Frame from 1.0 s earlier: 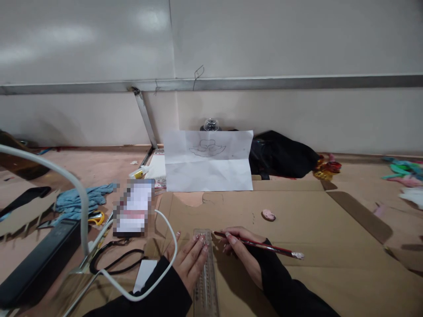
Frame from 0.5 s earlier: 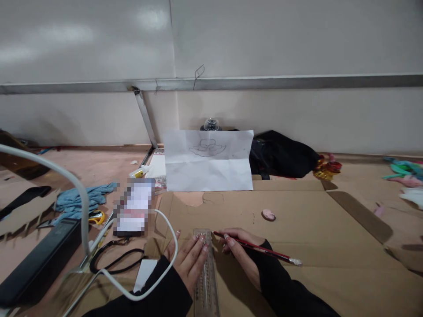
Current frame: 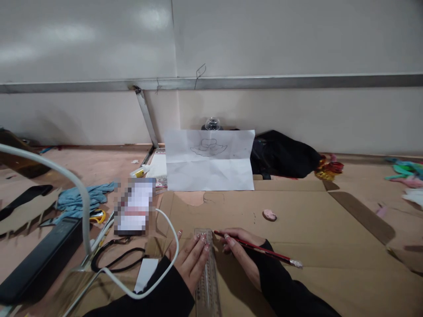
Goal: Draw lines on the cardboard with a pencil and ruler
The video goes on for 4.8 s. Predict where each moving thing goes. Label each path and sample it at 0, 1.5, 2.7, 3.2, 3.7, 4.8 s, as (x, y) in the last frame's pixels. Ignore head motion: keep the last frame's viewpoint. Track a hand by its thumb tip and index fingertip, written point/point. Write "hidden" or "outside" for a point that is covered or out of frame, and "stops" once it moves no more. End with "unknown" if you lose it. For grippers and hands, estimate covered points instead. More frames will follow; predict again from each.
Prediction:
red pencil: (258, 249) (256, 265) (272, 256) (272, 260) (267, 262) (259, 261)
clear plastic ruler: (207, 277) (206, 278) (190, 285) (194, 293) (192, 307) (194, 286)
left hand: (203, 262)/(210, 248) (201, 262)/(209, 247) (185, 269)/(196, 252) (192, 282)/(203, 264) (191, 287)/(201, 271) (191, 277)/(202, 250)
right hand: (227, 237)/(219, 235) (223, 244)/(214, 244) (237, 244)/(231, 256) (239, 250)/(232, 265) (231, 255)/(230, 264) (227, 250)/(219, 247)

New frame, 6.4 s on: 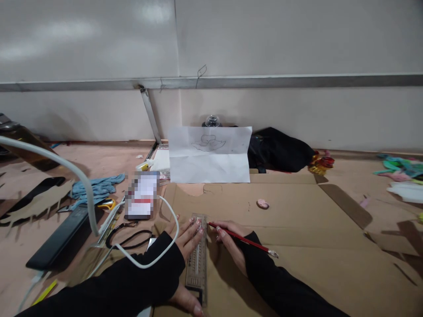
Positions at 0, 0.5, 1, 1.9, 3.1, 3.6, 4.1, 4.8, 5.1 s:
red pencil: (243, 240) (242, 251) (243, 257) (258, 222) (251, 229) (245, 232) (244, 254) (256, 220) (260, 249)
clear plastic ruler: (197, 257) (197, 257) (197, 257) (204, 255) (205, 255) (205, 255) (204, 254) (192, 265) (196, 275)
left hand: outside/(204, 228) outside/(205, 229) outside/(205, 229) (195, 242)/(210, 229) (198, 240)/(209, 229) (201, 242)/(208, 230) (214, 290)/(209, 229) (190, 252)/(199, 239) (186, 266)/(199, 253)
right hand: (220, 228)/(211, 225) (216, 240)/(210, 239) (217, 243)/(212, 250) (234, 213)/(226, 217) (226, 219)/(218, 219) (223, 223)/(215, 218) (219, 237)/(212, 237) (236, 217)/(230, 229) (227, 239)/(221, 243)

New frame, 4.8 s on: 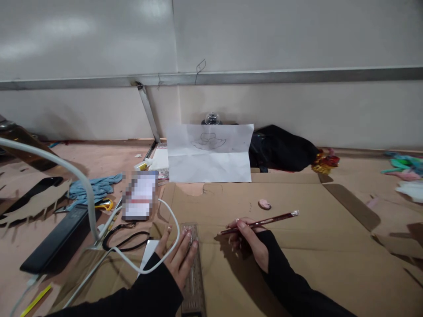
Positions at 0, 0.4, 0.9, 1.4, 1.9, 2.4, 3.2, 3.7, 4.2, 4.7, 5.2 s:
red pencil: (258, 223) (262, 253) (258, 270) (257, 271) (260, 261) (256, 260) (266, 258) (263, 257) (263, 258) (258, 260) (255, 260)
clear plastic ruler: (191, 268) (195, 278) (199, 281) stops
left hand: (189, 254)/(198, 241) (185, 269)/(198, 255) (190, 280)/(204, 263) (193, 279)/(204, 262) (193, 284)/(204, 263) (193, 281)/(204, 262) stops
right hand: (237, 220)/(230, 231) (228, 242)/(222, 246) (224, 254)/(215, 246) (223, 253)/(213, 246) (225, 247)/(216, 244) (221, 248)/(213, 244) (229, 245)/(221, 245) (227, 244)/(220, 244) (227, 245)/(220, 246) (224, 245)/(216, 244) (222, 247)/(214, 246)

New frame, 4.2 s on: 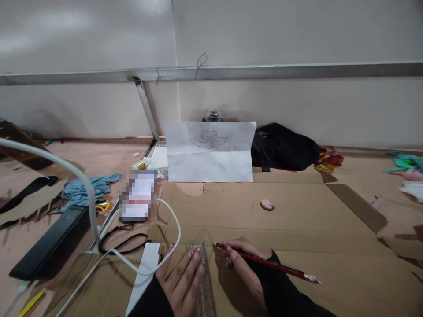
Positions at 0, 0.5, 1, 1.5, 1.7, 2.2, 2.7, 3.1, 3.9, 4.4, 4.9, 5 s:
red pencil: (267, 263) (262, 265) (259, 265) (275, 244) (271, 239) (265, 267) (262, 270) (261, 273) stops
left hand: (193, 288)/(204, 268) (193, 289)/(204, 266) (194, 286)/(205, 266) (192, 288)/(204, 268) (194, 289)/(206, 268) (198, 299)/(209, 274) (201, 301)/(210, 274) (204, 303)/(210, 273) (200, 300)/(210, 273) stops
right hand: (229, 249)/(221, 249) (225, 250)/(217, 247) (223, 251)/(215, 249) (238, 234)/(231, 239) (239, 233)/(234, 242) (228, 251)/(219, 248) (226, 256)/(215, 249) stops

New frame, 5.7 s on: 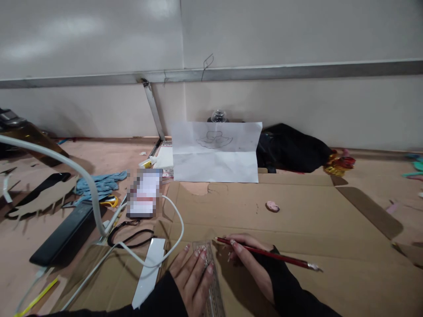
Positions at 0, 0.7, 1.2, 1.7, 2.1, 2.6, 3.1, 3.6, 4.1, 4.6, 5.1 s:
red pencil: (269, 254) (279, 237) (267, 262) (255, 272) (251, 279) (248, 285) (279, 262) (268, 268) (270, 277) (275, 261) (277, 279)
clear plastic ruler: (208, 289) (213, 282) (214, 280) (213, 280) (213, 280) (212, 281) (214, 284) (214, 285) (213, 285) (199, 283) (199, 283)
left hand: (206, 287)/(213, 268) (202, 289)/(212, 268) (200, 284)/(210, 268) (204, 286)/(212, 268) (204, 288)/(211, 265) (209, 287)/(212, 265) (214, 288)/(212, 266) (203, 290)/(212, 268) (204, 290)/(212, 268) (192, 279)/(205, 266) (193, 267)/(207, 257)
right hand: (232, 243)/(224, 242) (245, 228)/(238, 235) (234, 246)/(225, 246) (231, 258)/(220, 250) (230, 262)/(218, 259) (229, 268)/(218, 266) (239, 246)/(231, 250) (232, 252)/(223, 256) (232, 259)/(225, 268) (239, 244)/(232, 255) (238, 258)/(228, 256)

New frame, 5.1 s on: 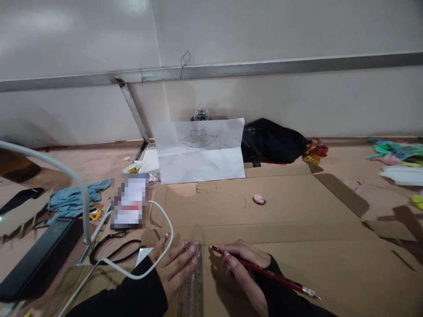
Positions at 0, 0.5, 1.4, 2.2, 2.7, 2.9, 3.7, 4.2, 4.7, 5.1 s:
red pencil: (265, 272) (265, 274) (262, 273) (262, 279) (261, 281) (257, 285) (252, 287) (253, 286) (246, 289) (236, 293)
clear plastic ruler: (192, 287) (191, 283) (181, 281) (180, 280) (181, 282) (181, 282) (183, 283) (182, 282) (183, 284) (183, 285)
left hand: (185, 271)/(199, 259) (189, 267)/(203, 253) (182, 252)/(199, 249) (184, 254)/(199, 249) (185, 253)/(199, 249) (186, 255)/(199, 250) (187, 258)/(200, 250) stops
right hand: (228, 256)/(218, 255) (227, 256)/(219, 254) (228, 255)/(218, 251) (228, 259)/(216, 252) (226, 258)/(215, 251) (224, 263)/(213, 255) (225, 262)/(215, 254) (224, 261)/(214, 254) (222, 263)/(212, 256) (219, 272)/(210, 264)

